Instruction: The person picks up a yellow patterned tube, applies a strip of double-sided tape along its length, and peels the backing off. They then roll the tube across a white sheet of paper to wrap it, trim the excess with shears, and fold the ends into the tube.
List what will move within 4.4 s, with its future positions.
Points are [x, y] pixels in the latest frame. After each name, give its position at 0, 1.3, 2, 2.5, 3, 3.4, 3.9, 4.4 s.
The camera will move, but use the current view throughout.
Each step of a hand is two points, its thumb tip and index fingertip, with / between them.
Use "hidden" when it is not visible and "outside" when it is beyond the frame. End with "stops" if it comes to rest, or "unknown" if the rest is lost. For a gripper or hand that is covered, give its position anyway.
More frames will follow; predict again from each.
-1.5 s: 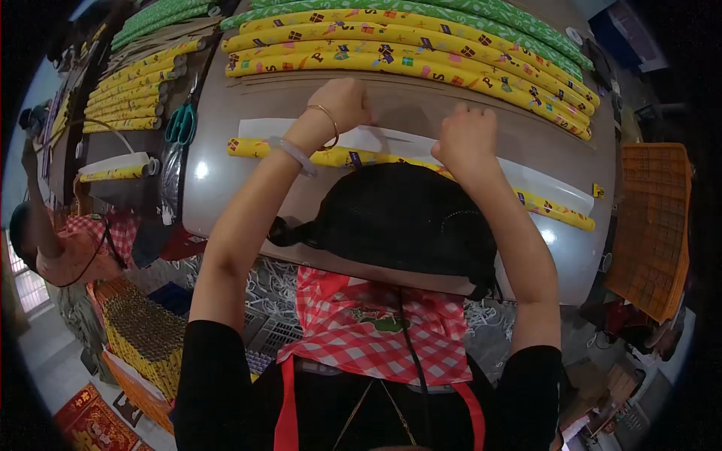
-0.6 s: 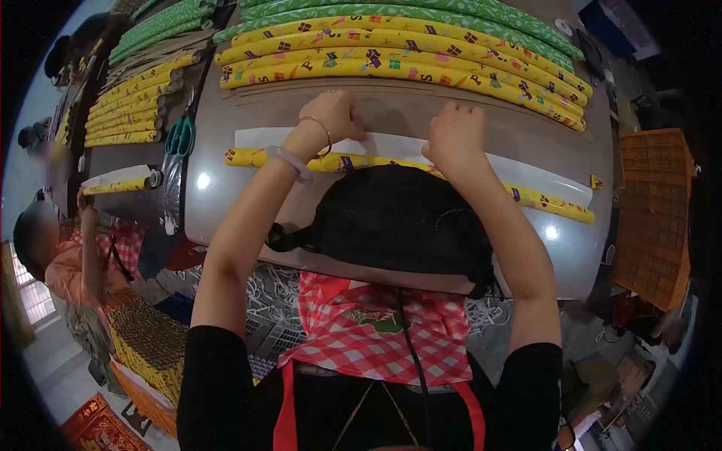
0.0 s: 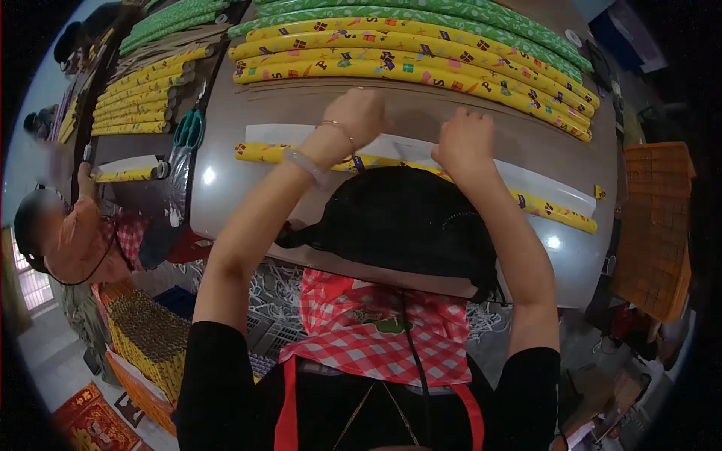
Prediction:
white double-sided tape roll: hidden hidden hidden [560, 183] [556, 186] [548, 183] [543, 182] [538, 181]
left hand: [381, 119]/[374, 115] [429, 141]/[422, 137] [431, 146]/[416, 141] stops
right hand: [446, 148]/[458, 138] [449, 156]/[461, 147] [481, 170]/[500, 152] [547, 184]/[559, 181] [544, 181]/[555, 180] [540, 179]/[553, 180] [537, 179]/[551, 177] [534, 177]/[547, 174]

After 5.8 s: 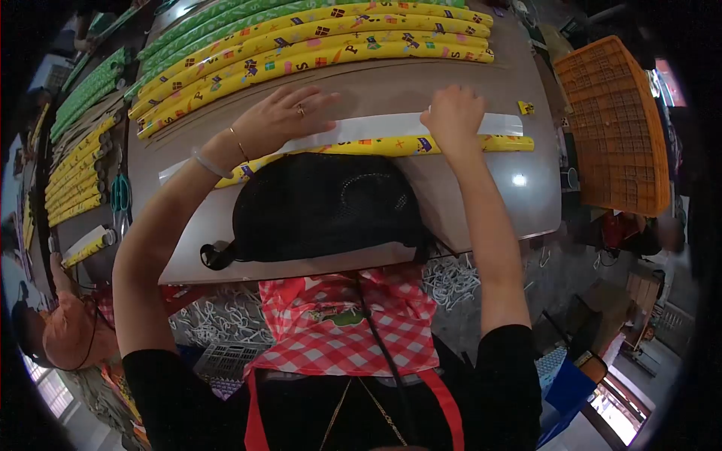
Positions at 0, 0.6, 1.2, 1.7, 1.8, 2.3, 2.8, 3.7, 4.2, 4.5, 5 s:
white double-sided tape roll: hidden hidden hidden [421, 117] [426, 117] [501, 121] [526, 121] [510, 121] [506, 123] [503, 123] hidden
left hand: [294, 123]/[334, 124] [235, 147]/[274, 146] [389, 132]/[388, 127] [382, 127]/[397, 127] [393, 129]/[385, 129] [377, 137]/[396, 123] [376, 139]/[397, 118] [374, 138]/[399, 117] [381, 134]/[397, 114] [382, 134]/[397, 115] [383, 116]/[393, 112]
right hand: [436, 110]/[440, 103] [420, 113]/[427, 107] [417, 119]/[426, 108] [418, 123]/[433, 111] [424, 125]/[438, 113] [484, 128]/[500, 119] [513, 119]/[523, 117] [502, 120]/[518, 117] [499, 121]/[514, 116] stops

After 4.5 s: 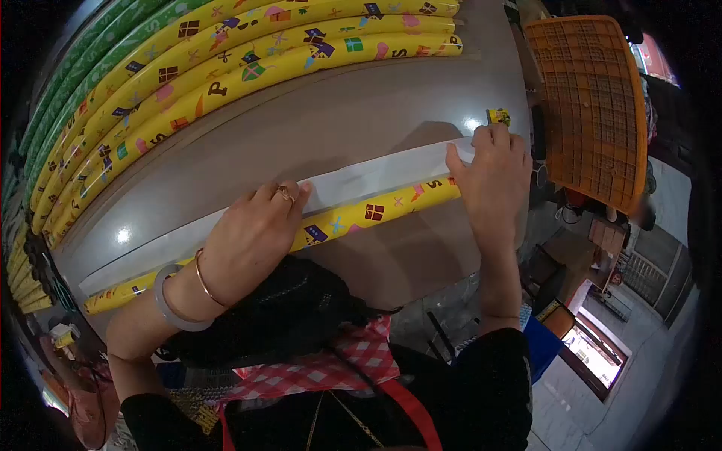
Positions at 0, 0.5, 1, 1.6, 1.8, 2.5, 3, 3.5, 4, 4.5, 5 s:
white double-sided tape roll: [466, 152] hidden hidden hidden hidden hidden hidden [459, 146] [494, 161] [507, 150] [498, 146]
left hand: [285, 220]/[303, 185] [281, 198]/[295, 183] [310, 186]/[347, 166] [282, 186]/[331, 176] [284, 197]/[330, 179] [328, 181]/[347, 174] [323, 136]/[337, 136] [417, 167]/[434, 152] [413, 171]/[429, 156] [416, 170]/[432, 159] [416, 171]/[433, 162]
right hand: [459, 150]/[481, 141] [460, 146]/[481, 139] [460, 147]/[480, 138] [458, 146]/[478, 138] [459, 146]/[480, 138] [459, 144]/[478, 136] [458, 145]/[477, 136] [459, 146]/[480, 136] [478, 169]/[506, 155] [492, 149]/[515, 147] [490, 145]/[511, 137]

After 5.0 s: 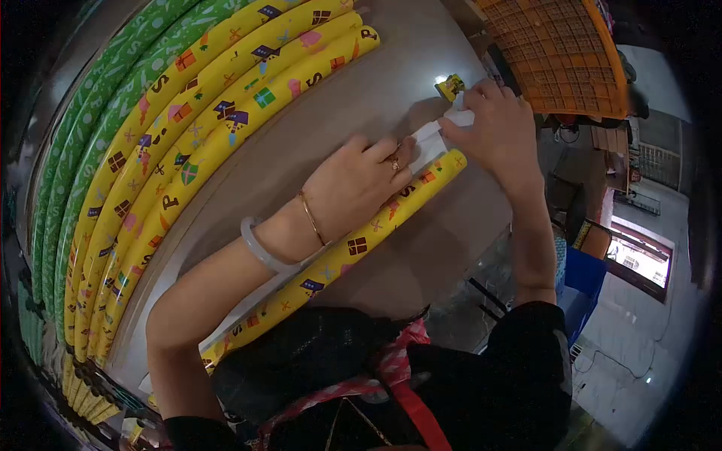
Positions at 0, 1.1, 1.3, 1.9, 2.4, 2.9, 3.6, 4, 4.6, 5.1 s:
teal-handled scissors: [123, 398] [123, 398] [123, 398] [123, 398] [123, 398] [123, 398] [119, 383] [148, 417] [390, 408] [534, 324]
left hand: [384, 186]/[397, 168] [394, 171]/[411, 156] [403, 156]/[426, 138] [415, 158]/[415, 143] [300, 336]/[312, 308] [211, 427]/[202, 427] [130, 387]/[117, 388] [156, 416]/[142, 411] [394, 376]/[344, 373] [498, 333]/[493, 305]
right hand: [452, 121]/[471, 103] [450, 123]/[471, 110] [448, 124]/[468, 113] [455, 110]/[466, 108] [507, 181]/[511, 158] [477, 209]/[476, 194] [483, 221]/[479, 211] [493, 276]/[489, 261] [412, 406]/[420, 415] [491, 344]/[524, 326]

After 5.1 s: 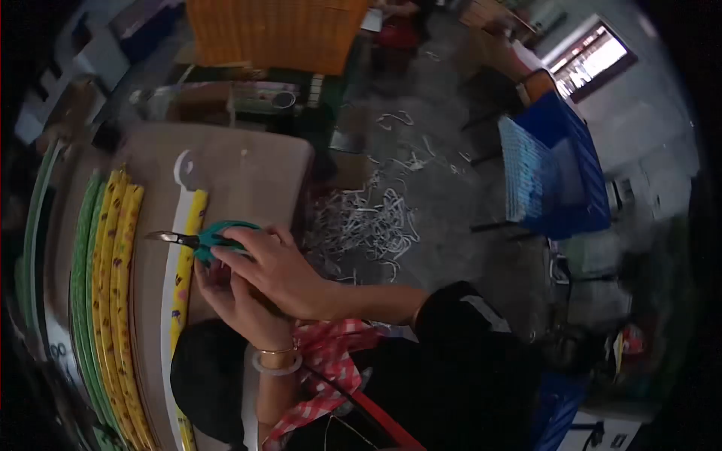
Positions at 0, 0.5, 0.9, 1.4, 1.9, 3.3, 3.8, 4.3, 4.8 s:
teal-handled scissors: [205, 240] [266, 210] [257, 189] [221, 170] [218, 174] [210, 180] stops
yellow patterned tube with white paper flap: [178, 316] [178, 316] [178, 316] [196, 323] [201, 322] [205, 316] [205, 317] [206, 320] [203, 329]
left hand: [235, 268]/[205, 253] [284, 285]/[276, 261] [188, 257]/[183, 248] [176, 218]/[183, 204] [186, 216]/[190, 202] [192, 215]/[192, 208] stops
right hand: [243, 281]/[220, 246] [285, 233]/[275, 191] [264, 202]/[257, 176] [227, 179]/[221, 167] [226, 181]/[218, 169] [218, 185]/[210, 171] stops

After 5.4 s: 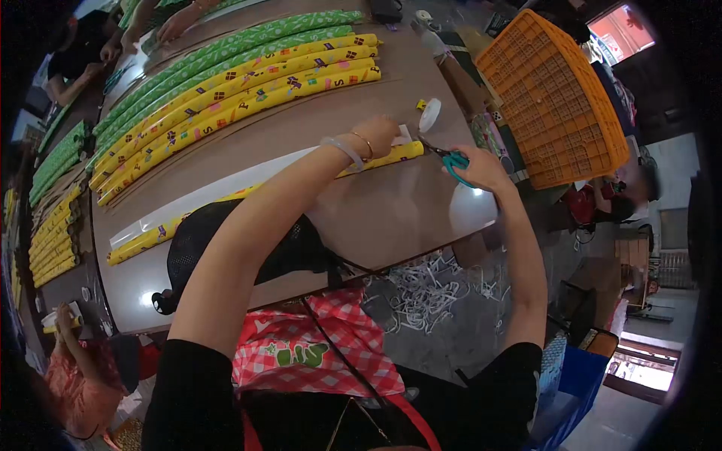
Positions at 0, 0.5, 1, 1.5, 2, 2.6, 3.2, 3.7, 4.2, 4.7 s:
white double-sided tape roll: [430, 115] [430, 115] [430, 115] [430, 115] [430, 115] [430, 115] [430, 115] [430, 115] [432, 110] [458, 98]
teal-handled scissors: [448, 159] [471, 180] [219, 276] [94, 284] [87, 233] [91, 246] stops
yellow patterned tube with white paper flap: [256, 189] [269, 181] stops
left hand: [387, 146]/[396, 139] [329, 135]/[336, 129] [256, 295]/[253, 261] [99, 279]/[92, 286] [76, 233]/[85, 243] [154, 206]/[153, 206] [168, 209]/[161, 206] stops
right hand: [448, 170]/[453, 150] [468, 191]/[470, 168] [255, 302]/[225, 248] [253, 265]/[243, 251] [314, 237]/[312, 226] [302, 148]/[308, 142] [316, 149]/[322, 144] [326, 149]/[337, 144] [382, 114]/[392, 106] [469, 100]/[464, 102]

